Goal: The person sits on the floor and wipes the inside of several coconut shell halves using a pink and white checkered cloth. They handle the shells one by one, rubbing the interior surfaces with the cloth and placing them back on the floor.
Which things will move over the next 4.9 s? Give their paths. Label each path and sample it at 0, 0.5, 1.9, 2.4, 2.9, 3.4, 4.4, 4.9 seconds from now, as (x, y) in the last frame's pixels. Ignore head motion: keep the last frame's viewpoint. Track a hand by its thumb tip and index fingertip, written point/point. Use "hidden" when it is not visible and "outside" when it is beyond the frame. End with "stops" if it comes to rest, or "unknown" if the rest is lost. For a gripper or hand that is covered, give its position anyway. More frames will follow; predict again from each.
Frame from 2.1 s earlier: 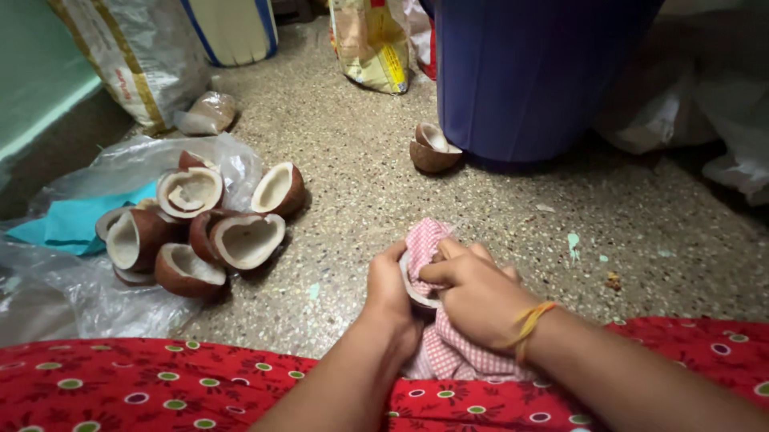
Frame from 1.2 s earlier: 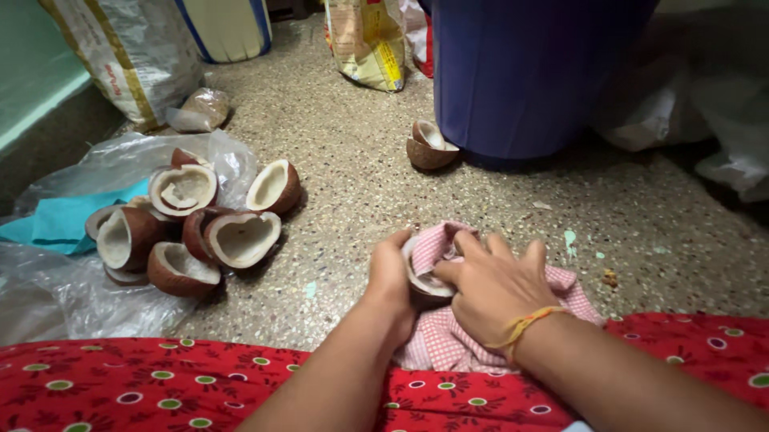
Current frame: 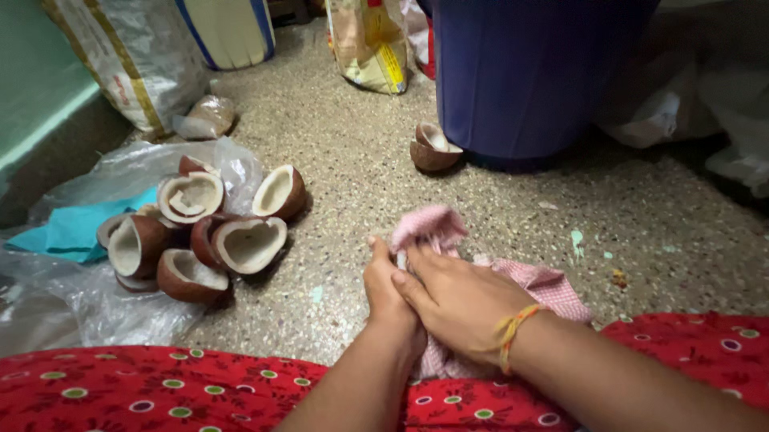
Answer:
pink and white checkered cloth: (505, 294) (513, 300) (464, 331) (488, 291) (495, 285) (483, 305) (499, 298) (480, 304)
oval coconut half: (411, 259) (409, 255) (413, 253) (422, 244) hidden hidden (471, 222) (435, 225)
left hand: (379, 236)/(429, 235) (378, 233)/(411, 243) (368, 222)/(427, 229) (361, 213)/(427, 225) (400, 233)/(434, 222) (422, 222)/(461, 216) (435, 219)/(471, 221) (417, 215)/(444, 205)
right hand: (402, 278)/(413, 257) (407, 287)/(425, 279) (429, 232)/(439, 251) (475, 189)/(471, 205) (404, 276)/(391, 227) (433, 244)/(432, 204) (531, 198)/(528, 215) (450, 205)/(433, 211)

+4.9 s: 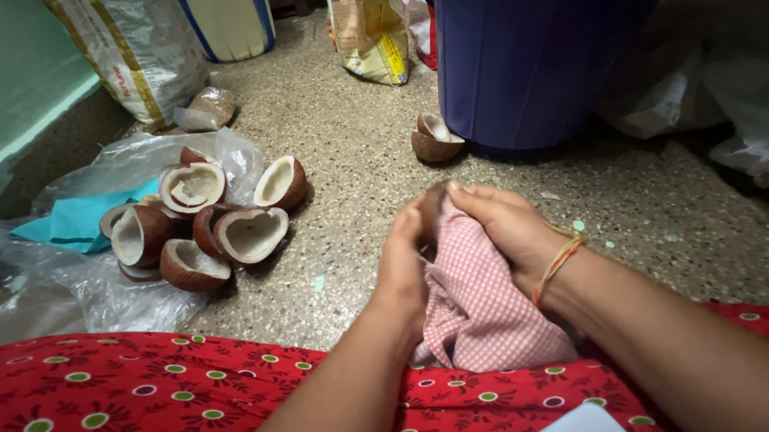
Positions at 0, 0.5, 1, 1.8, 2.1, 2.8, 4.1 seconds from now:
pink and white checkered cloth: (481, 294) (488, 281) (462, 315) (466, 323) (473, 325) (459, 321) (458, 321)
oval coconut half: (435, 216) (419, 243) (402, 243) (412, 251) (415, 256) (417, 253) (411, 249)
left hand: (417, 206)/(445, 196) (368, 197)/(432, 206) (362, 218)/(431, 213) (361, 221)/(436, 218) (374, 213)/(440, 222) (385, 216)/(442, 220) (364, 223)/(432, 221)
right hand: (450, 195)/(434, 201) (489, 184)/(488, 169) (422, 269)/(399, 258) (425, 271)/(411, 254) (431, 273)/(409, 272) (439, 271)/(415, 246) (434, 269)/(411, 258)

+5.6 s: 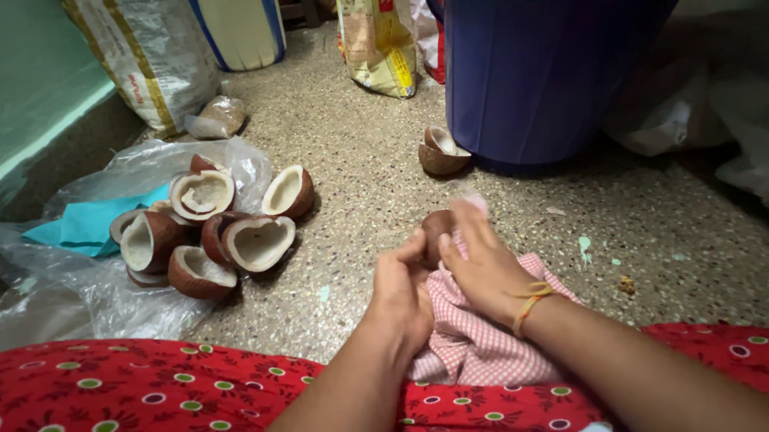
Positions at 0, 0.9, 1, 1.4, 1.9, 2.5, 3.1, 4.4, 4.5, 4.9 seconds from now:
pink and white checkered cloth: (481, 330) (486, 304) (482, 303) (471, 303) (479, 292) (465, 303) (472, 301) (474, 305) stops
oval coconut half: (440, 236) (450, 234) (452, 234) (425, 212) (353, 174) hidden hidden (327, 224) stops
small coconut half: (440, 142) (440, 142) (440, 142) (440, 142) (440, 142) hidden hidden (418, 227) (403, 169) (401, 221)
left hand: (415, 230)/(439, 222) (417, 221)/(433, 215) (420, 218)/(437, 217) (398, 196)/(440, 204) (370, 196)/(352, 152) (435, 188)/(442, 147) (441, 173)/(428, 142) (426, 235)/(419, 211) (414, 183)/(404, 157) (415, 223)/(405, 205)
right hand: (439, 245)/(449, 202) (497, 192)/(483, 208) (501, 190)/(482, 206) (451, 212)/(432, 216) (472, 215)/(458, 222) (458, 234)/(453, 245) (462, 231)/(453, 245) (466, 231)/(467, 246) (466, 234)/(462, 248) (469, 229)/(462, 238)

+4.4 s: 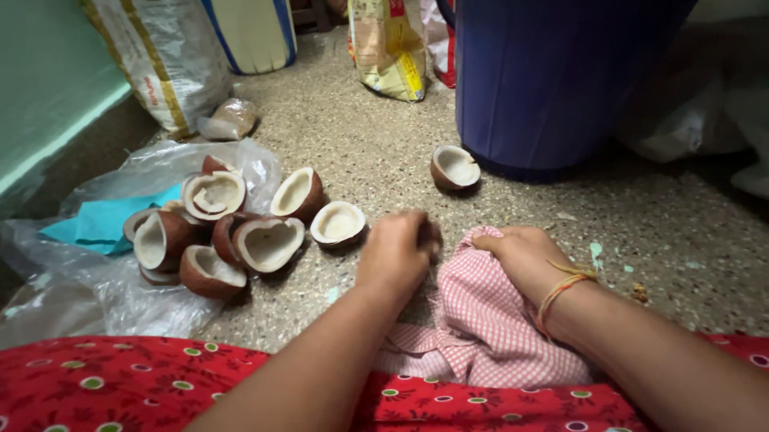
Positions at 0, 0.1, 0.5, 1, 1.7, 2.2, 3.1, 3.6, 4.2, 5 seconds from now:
pink and white checkered cloth: (483, 314) (479, 319) (482, 317) (484, 300) (476, 340) (486, 311) (479, 337) (477, 338) (485, 338) (475, 335)
small coconut half: (427, 235) (412, 178) (410, 229) (391, 257) (432, 282) (418, 273) (420, 279) hidden hidden (415, 262)
left hand: (434, 243)/(428, 219) (423, 192)/(413, 166) (423, 232)/(413, 213) (360, 238)/(400, 237) (397, 227)/(452, 247) (374, 234)/(437, 250) (369, 244)/(422, 242) (376, 244)/(433, 242) (370, 243)/(429, 252) (381, 237)/(425, 249)
right hand: (474, 240)/(475, 255) (474, 243)/(470, 256) (478, 238)/(470, 247) (477, 214)/(475, 210) (442, 279)/(435, 265) (483, 219)/(481, 213) (424, 276)/(432, 269) (416, 288)/(407, 266) (417, 289)/(413, 284) (418, 298)/(410, 265)

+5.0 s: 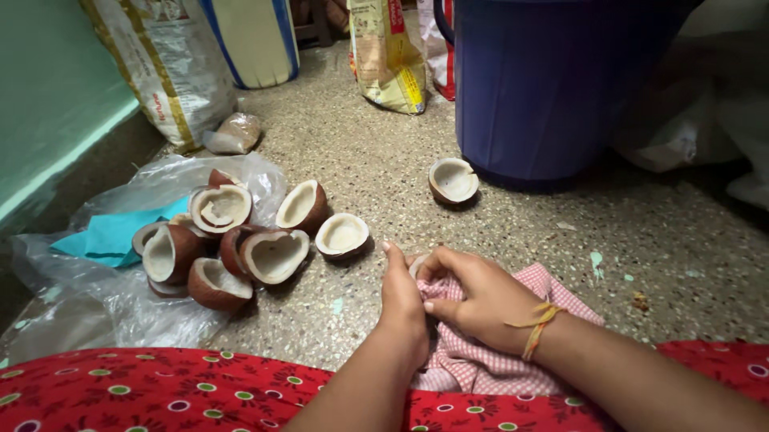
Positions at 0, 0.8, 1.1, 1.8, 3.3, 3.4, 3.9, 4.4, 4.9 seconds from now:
pink and white checkered cloth: (481, 342) (479, 347) (485, 341) (476, 345) (479, 341) (485, 338) (493, 347) (499, 317) (495, 343)
small coconut half: (422, 270) (435, 290) (436, 280) (433, 276) (423, 270) (439, 260) (454, 250) (470, 238) (472, 230)
left hand: (387, 245)/(431, 257) (393, 240)/(447, 242) (393, 238)/(450, 257) (391, 246)/(452, 255) (385, 238)/(445, 249) (401, 229)/(456, 245) (429, 250)/(452, 240) (457, 243)/(473, 237) (457, 243)/(469, 234)
right hand: (425, 305)/(417, 273) (443, 280)/(435, 255) (457, 259)/(471, 248) (440, 310)/(428, 282) (454, 274)/(448, 253) (472, 255)/(469, 232) (430, 273)/(416, 237) (531, 217)/(529, 219) (475, 224)/(467, 207)

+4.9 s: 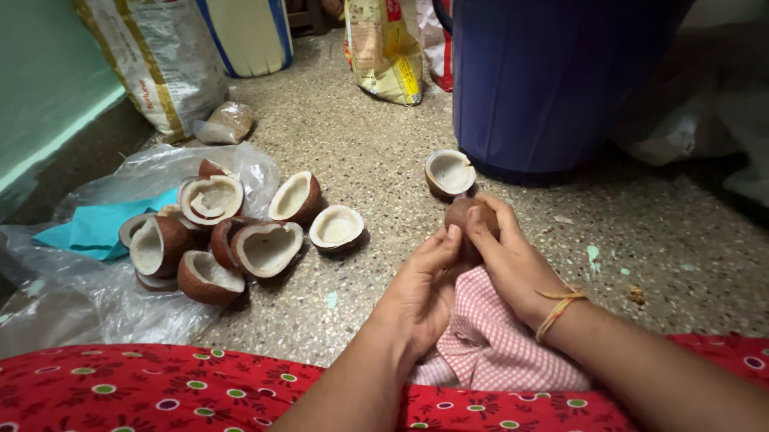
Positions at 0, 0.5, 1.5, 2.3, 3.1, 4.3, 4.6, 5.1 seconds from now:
pink and white checkered cloth: (493, 336) (488, 328) (486, 338) (489, 330) (483, 337) (482, 342) (483, 322) (483, 344)
small coconut half: (471, 221) (460, 237) hidden (438, 262) hidden (429, 258) (428, 263) (420, 258)
left hand: (455, 234)/(467, 225) (433, 226)/(448, 230) (385, 229)/(445, 231) (387, 226)/(460, 244) (383, 233)/(453, 253) (382, 229)/(449, 251) (376, 233)/(440, 239) (381, 233)/(445, 243)
right hand: (474, 215)/(466, 198) (466, 237)/(467, 222) (431, 290)/(417, 250) (458, 240)/(456, 238) (434, 286)/(436, 285) (439, 262)/(440, 261) (487, 200)/(472, 194) (431, 271)/(432, 260)

